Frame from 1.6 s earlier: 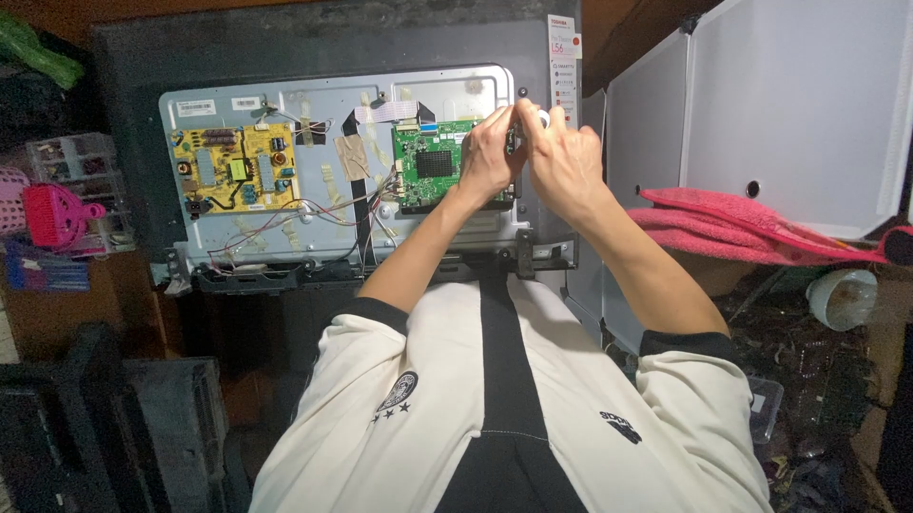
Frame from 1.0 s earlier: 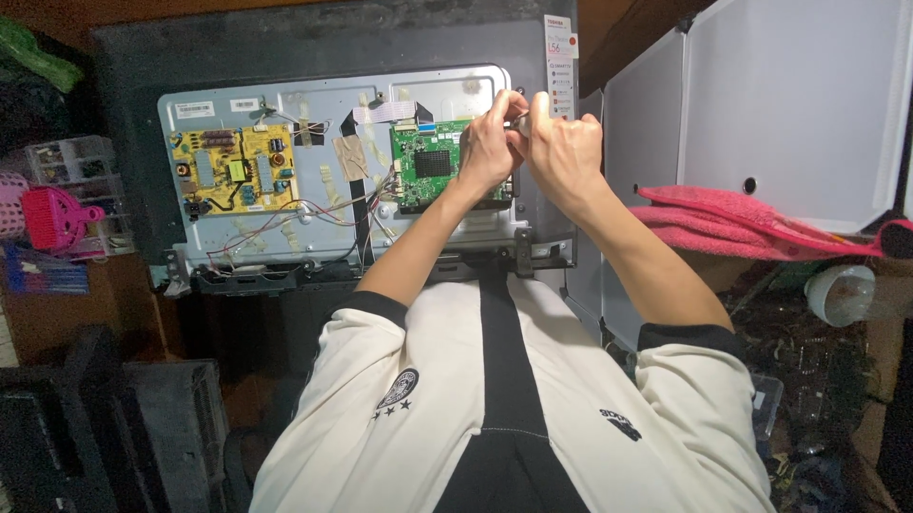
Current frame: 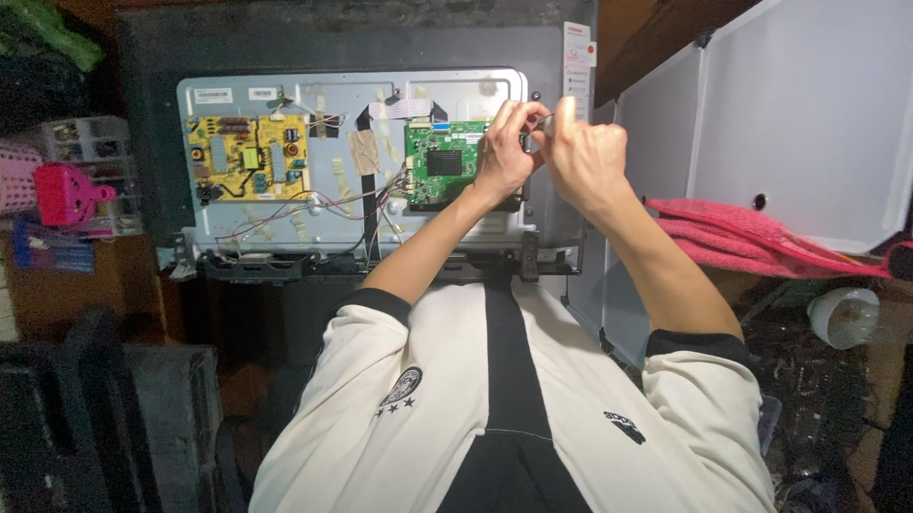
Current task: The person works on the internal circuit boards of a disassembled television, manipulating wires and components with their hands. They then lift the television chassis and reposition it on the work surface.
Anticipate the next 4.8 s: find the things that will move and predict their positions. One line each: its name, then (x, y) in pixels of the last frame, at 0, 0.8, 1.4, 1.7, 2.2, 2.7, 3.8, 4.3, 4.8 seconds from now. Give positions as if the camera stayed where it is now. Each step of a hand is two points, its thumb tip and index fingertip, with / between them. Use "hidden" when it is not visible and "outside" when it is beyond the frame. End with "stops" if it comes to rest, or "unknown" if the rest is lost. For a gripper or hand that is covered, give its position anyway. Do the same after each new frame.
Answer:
left hand: (536, 136)/(545, 118) (542, 128)/(544, 109) (537, 125)/(539, 107) (549, 127)/(550, 106) (551, 136)/(554, 112) (562, 137)/(551, 116) (562, 141)/(562, 109) (559, 140)/(561, 107) (546, 125)/(547, 103)
right hand: (529, 133)/(567, 120) (536, 123)/(557, 114) (536, 126)/(548, 98) (530, 130)/(569, 112) (523, 135)/(569, 117) (531, 128)/(577, 119) (556, 130)/(565, 112) (546, 127)/(566, 112) (543, 119)/(558, 103)

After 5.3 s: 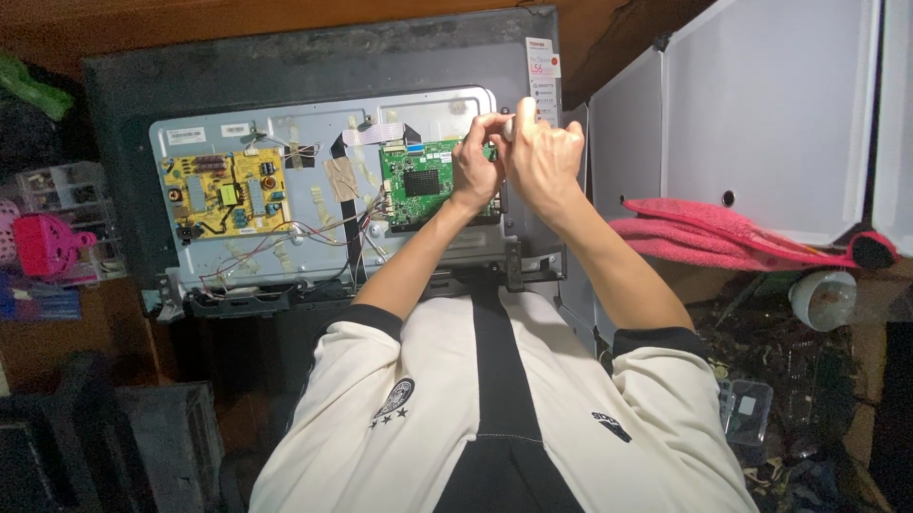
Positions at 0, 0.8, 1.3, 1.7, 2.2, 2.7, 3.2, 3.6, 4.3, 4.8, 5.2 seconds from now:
red and white handled screwdriver: (508, 128) (494, 149) (486, 137) (480, 150) (494, 151) (496, 139) (496, 128) (506, 120) (490, 138) (486, 133) (502, 136)
left hand: (505, 138)/(507, 122) (503, 153)/(492, 128) (495, 147)/(494, 121) (493, 149)/(484, 134) (501, 160)/(493, 129) (501, 146)/(501, 128) (501, 143)/(507, 102) (506, 141)/(511, 106) (493, 145)/(489, 136) (490, 150)/(486, 134) (505, 149)/(509, 133)
right hand: (498, 134)/(522, 121) (494, 157)/(504, 138) (491, 144)/(486, 116) (475, 159)/(465, 136) (493, 169)/(484, 135) (486, 157)/(502, 132) (496, 132)/(494, 114) (495, 148)/(497, 119) (489, 146)/(498, 127) (493, 152)/(489, 120) (507, 147)/(513, 132)

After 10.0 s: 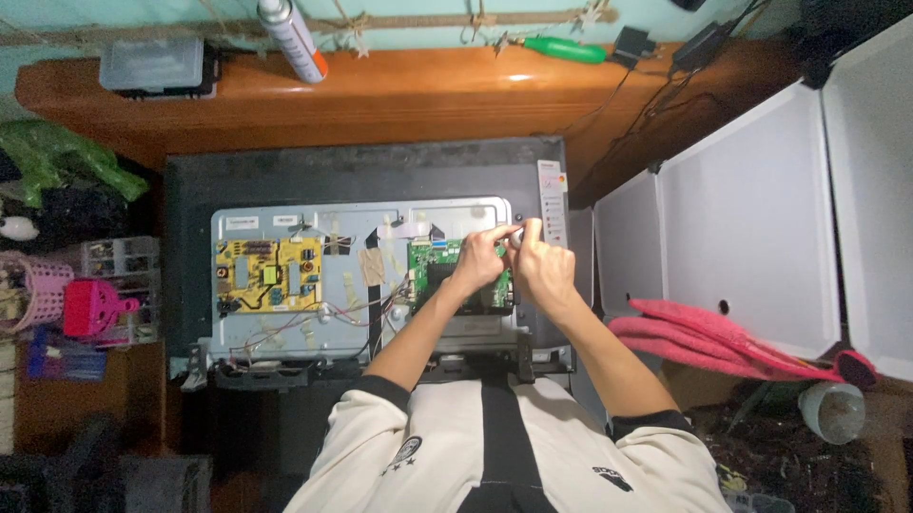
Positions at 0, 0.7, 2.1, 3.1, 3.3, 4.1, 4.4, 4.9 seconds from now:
red and white handled screwdriver: (516, 238) (516, 252) (516, 242) (519, 240) (520, 242) (528, 250) (524, 254) (506, 256)
left hand: (509, 246)/(521, 231) (510, 257)/(510, 248) (520, 247)/(519, 235) (525, 248)/(525, 232) (526, 252)/(523, 234) (504, 286)/(503, 266) (501, 310)/(501, 294) (512, 321)/(513, 300)
right hand: (512, 247)/(527, 233) (505, 261)/(520, 241) (516, 246)/(521, 218) (518, 256)/(519, 224) (518, 254)/(522, 228) (525, 257)/(540, 249) (518, 250)/(539, 243) (502, 261)/(512, 246)

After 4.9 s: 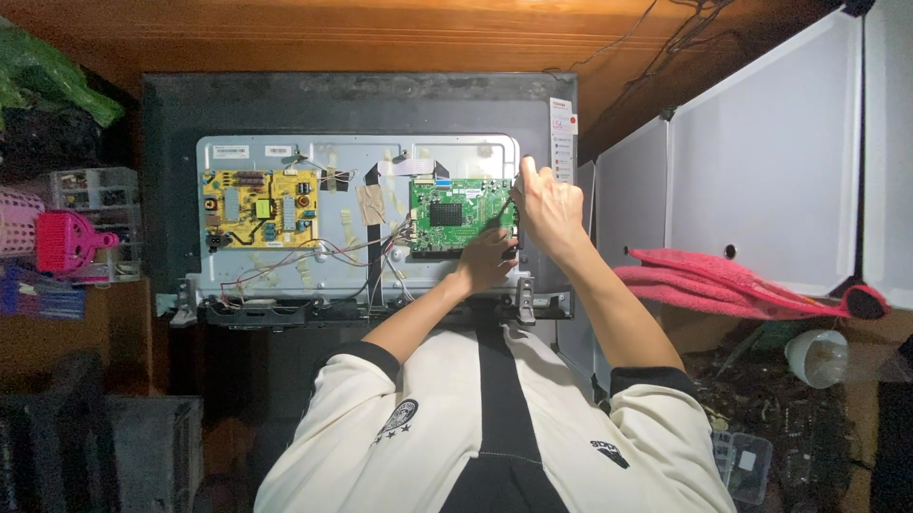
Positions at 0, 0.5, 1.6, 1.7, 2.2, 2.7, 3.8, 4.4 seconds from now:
red and white handled screwdriver: (519, 187) (535, 187) (465, 290) (463, 288) (448, 286) (418, 296) (555, 346) (668, 406)
left hand: (515, 262)/(517, 241) (497, 277)/(501, 251) (473, 269)/(477, 261) (466, 269)/(468, 260) (440, 268)/(450, 267) (411, 284)/(418, 282) (567, 354)/(580, 349) (679, 416)/(668, 420)
right hand: (515, 193)/(527, 176) (527, 195)/(545, 183) (461, 305)/(471, 310) (458, 311)/(468, 312) (448, 292)/(447, 300) (421, 300)/(419, 302) (563, 344)/(531, 361) (674, 418)/(652, 391)

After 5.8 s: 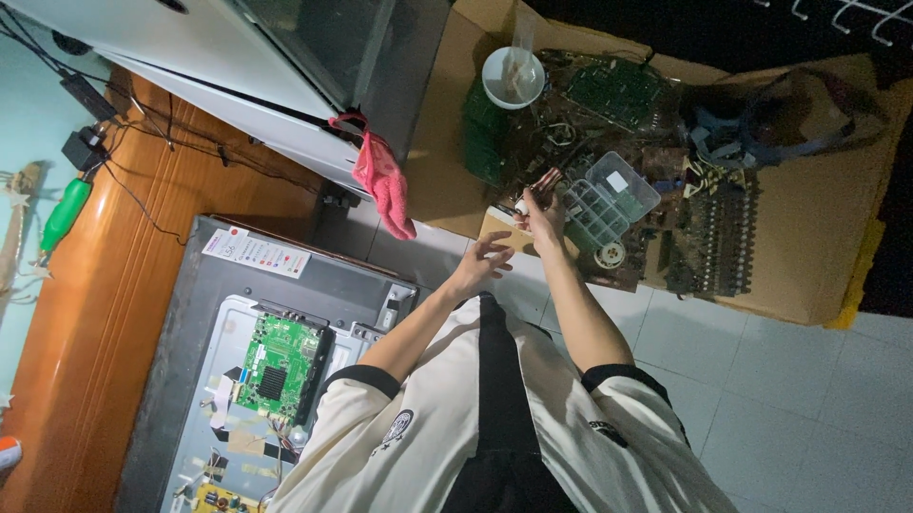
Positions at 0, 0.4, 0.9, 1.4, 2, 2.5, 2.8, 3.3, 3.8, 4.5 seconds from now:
left hand: (515, 251)/(510, 233) (504, 260)/(506, 252) (486, 265)/(494, 274) (468, 304)/(467, 313) (373, 408)/(367, 406) (357, 463)/(368, 465) outside outside outside outside
right hand: (525, 188)/(540, 194) (520, 209)/(545, 203) (509, 240)/(510, 242) (458, 287)/(451, 295) (368, 392)/(359, 390) (343, 477)/(342, 476) (332, 482)/(334, 486) outside outside outside

